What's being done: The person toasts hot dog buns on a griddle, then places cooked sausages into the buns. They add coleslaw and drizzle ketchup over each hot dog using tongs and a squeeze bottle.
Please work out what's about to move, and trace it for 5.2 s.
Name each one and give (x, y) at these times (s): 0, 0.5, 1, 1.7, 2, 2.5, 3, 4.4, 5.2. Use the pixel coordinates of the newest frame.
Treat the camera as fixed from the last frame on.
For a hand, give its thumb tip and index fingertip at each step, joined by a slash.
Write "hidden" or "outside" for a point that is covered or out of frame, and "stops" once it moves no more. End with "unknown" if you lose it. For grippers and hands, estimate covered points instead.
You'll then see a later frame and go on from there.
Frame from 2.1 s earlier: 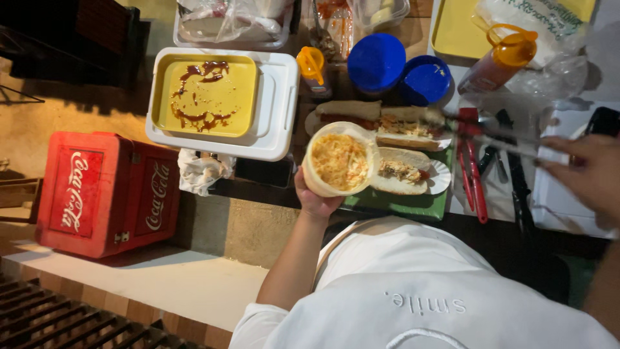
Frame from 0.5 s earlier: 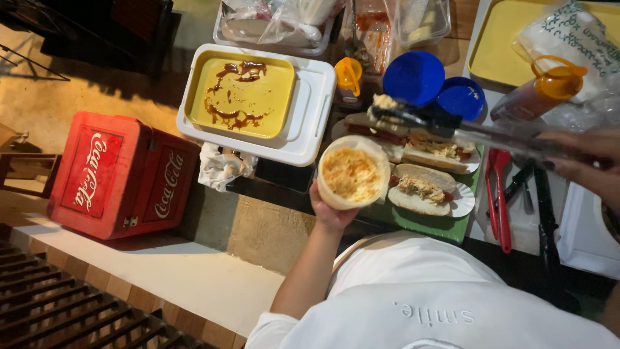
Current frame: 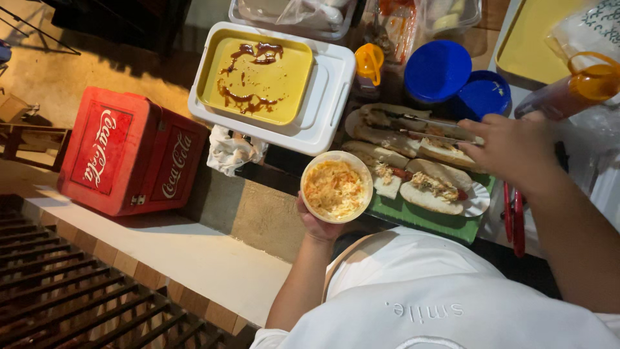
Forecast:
black-tipped metal tongs: (444, 130) (445, 134) (446, 137) (450, 136) (457, 135) (466, 139) (466, 135) (457, 172) (471, 174)
plastic coleslaw jar: (336, 187) (337, 184) (336, 184) (332, 184) (331, 186) (331, 186) hidden (364, 166) (370, 166)
right hand: (466, 147)/(467, 124) (473, 148)/(474, 129) (470, 150)/(469, 130) (484, 152)/(490, 138) (493, 152)/(499, 139) (501, 154)/(504, 143) (501, 153)/(506, 138) (506, 211)/(507, 179) (520, 211)/(519, 175)

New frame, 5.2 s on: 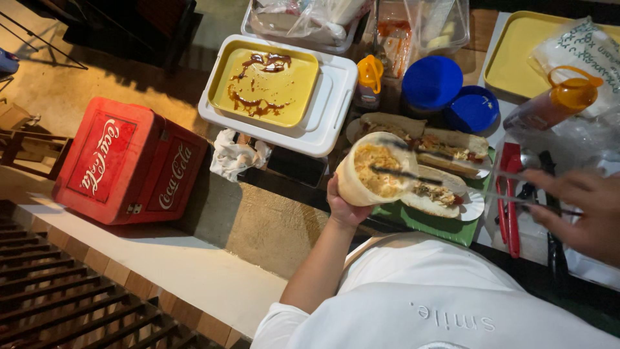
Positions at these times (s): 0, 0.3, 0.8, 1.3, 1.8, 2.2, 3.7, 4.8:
black-tipped metal tongs: (475, 182) (475, 190) (502, 200) outside (569, 202) (539, 232) stops
plastic coleslaw jar: (376, 170) (375, 172) (374, 177) (394, 175) (342, 168) (332, 168) (439, 176) (468, 184)
blue jar lid: (472, 109) (472, 109) (472, 109) (472, 109) (472, 109) (466, 108) (475, 168) (511, 181)
left hand: (333, 174)/(363, 151) (334, 176)/(363, 154) (334, 179)/(366, 156) (356, 168)/(392, 154) (323, 156)/(358, 148) (310, 155)/(345, 146) (412, 148)/(467, 153) (431, 162)/(485, 161)
right hand: (528, 215)/(524, 179) (537, 219)/(534, 183) (538, 225)/(529, 187) (598, 289)/(619, 266) (511, 262)/(543, 247) (477, 111)/(480, 106) (456, 223)/(448, 148) (493, 203)/(533, 121)

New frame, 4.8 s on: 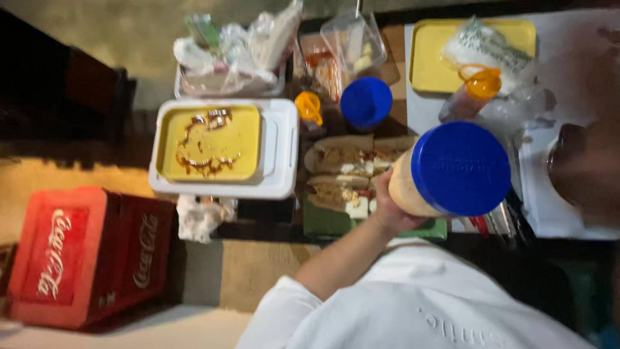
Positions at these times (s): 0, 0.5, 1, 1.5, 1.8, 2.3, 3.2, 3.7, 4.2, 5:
plastic coleslaw jar: (426, 179) (420, 178) (411, 163) (410, 103) (422, 90) (416, 103) stops
blue jar lid: (460, 169) (443, 164) (441, 146) (429, 76) (423, 64) (424, 84) (423, 89) stops
ketchup squeeze bottle with orange cap: (470, 97) (470, 97) (470, 97) (470, 97) (470, 97) (470, 97) (492, 73) (483, 157) (459, 190) (465, 177)
left hand: (389, 167)/(435, 153) (391, 164)/(431, 149) (382, 169)/(405, 136) (373, 120)/(384, 105) (298, 159)/(283, 125) (254, 169)/(237, 137) (386, 143)/(382, 101) (512, 123)/(497, 100) (468, 218)/(460, 189) (392, 179)/(389, 166)
right hand: (451, 194)/(459, 114) (441, 207)/(411, 140) (429, 175)/(441, 102) (417, 118)/(421, 36) (405, 102)/(413, 34) (399, 109)/(405, 57) (521, 64)/(529, 55) (515, 126)/(519, 106) (486, 185)/(457, 170) (498, 180)/(470, 156)

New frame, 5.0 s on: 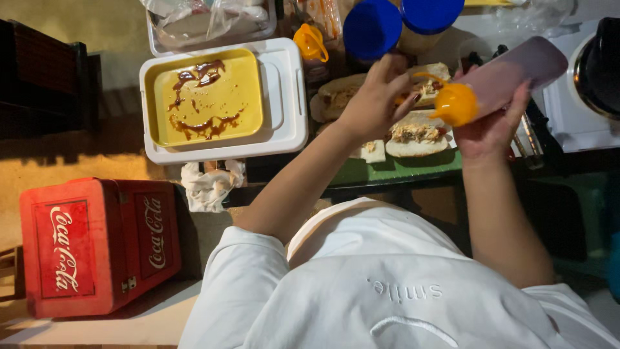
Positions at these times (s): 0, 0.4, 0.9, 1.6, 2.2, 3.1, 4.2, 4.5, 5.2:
ketchup squeeze bottle with orange cap: (501, 82) (486, 90) (463, 89) (445, 97) (481, 90) (365, 100) (406, 87) (417, 90) (438, 44)
left hand: (416, 102)/(411, 88) (396, 130)/(402, 118) (380, 136)/(385, 129) (369, 149)/(375, 145) (395, 144)/(407, 141) (317, 165)/(319, 159) (343, 158)/(348, 151) (355, 149)/(358, 143) (378, 121)/(377, 111)
right hand: (527, 86)/(492, 69) (508, 90)/(477, 83) (455, 97)/(463, 76) (434, 113)/(445, 80) (469, 107)/(484, 71) (352, 122)/(356, 95) (393, 106)/(401, 76) (405, 112)/(415, 78) (424, 68)/(433, 35)

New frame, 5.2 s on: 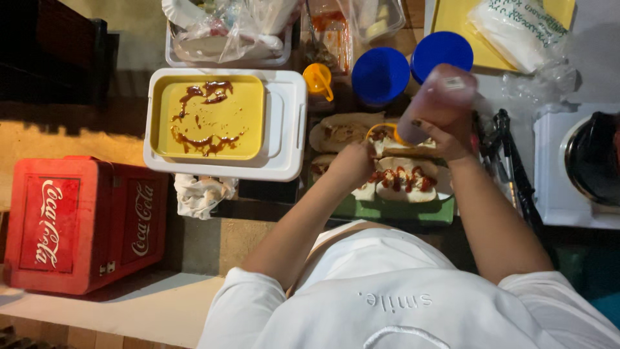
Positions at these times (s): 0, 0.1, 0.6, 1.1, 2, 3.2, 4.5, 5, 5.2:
ketchup squeeze bottle with orange cap: (436, 104) (433, 99) (461, 92) (476, 96) (359, 93) (450, 114) (499, 67) (494, 70) (494, 70)
left hand: (369, 164)/(370, 153) (369, 160)/(370, 148) (386, 153)/(386, 144) (394, 152)/(394, 140) (343, 167)/(325, 150) (388, 152)/(393, 135) (346, 184)/(324, 152) (329, 184)/(304, 156) (330, 182)/(304, 156)
right hand: (419, 124)/(432, 95) (415, 120)/(425, 96) (438, 116)/(435, 102) (452, 116)/(468, 87) (350, 117)/(348, 106) (461, 101)/(445, 96) (505, 78)/(513, 61) (475, 56)/(482, 55) (439, 2)/(443, 4)

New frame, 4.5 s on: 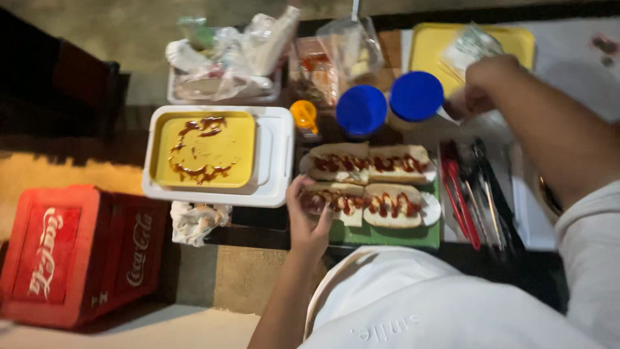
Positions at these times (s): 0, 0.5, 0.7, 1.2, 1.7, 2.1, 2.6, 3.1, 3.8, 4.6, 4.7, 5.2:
clear plastic cheese container: (351, 49) (351, 49) (351, 49) (353, 44) (363, 41) (373, 36) (428, 40) (404, 68) (377, 101) (372, 104) stops
clear plastic container lid: (344, 46) (344, 46) (344, 46) (344, 46) (347, 40) (353, 39) (388, 30) (379, 104) hidden hidden hidden hidden
metal grater with black handle: (353, 39) (353, 39) (353, 39) (354, 33) (361, 29) (368, 26) (406, 22) (387, 52) (367, 86) (333, 128) stops
left hand: (328, 209)/(306, 179) (313, 209)/(289, 183) (314, 207)/(289, 183) (299, 234)/(277, 221) (311, 227)/(291, 211) (313, 215)/(292, 195) (367, 86)/(392, 40) (364, 97)/(348, 75) (345, 126)/(329, 102) (346, 190)/(334, 155) (326, 196)/(324, 168) (175, 205)/(149, 176)
right hand: (475, 110)/(481, 95) (448, 91)/(455, 90) (413, 46)/(417, 47) (377, 53)/(370, 53) (389, 49)/(378, 44) (399, 41)/(387, 39) (452, 34)/(433, 31) (445, 72)/(440, 72) (403, 101)/(394, 106) (406, 97)/(412, 81) (414, 94)/(423, 69) (337, 161)/(341, 155)

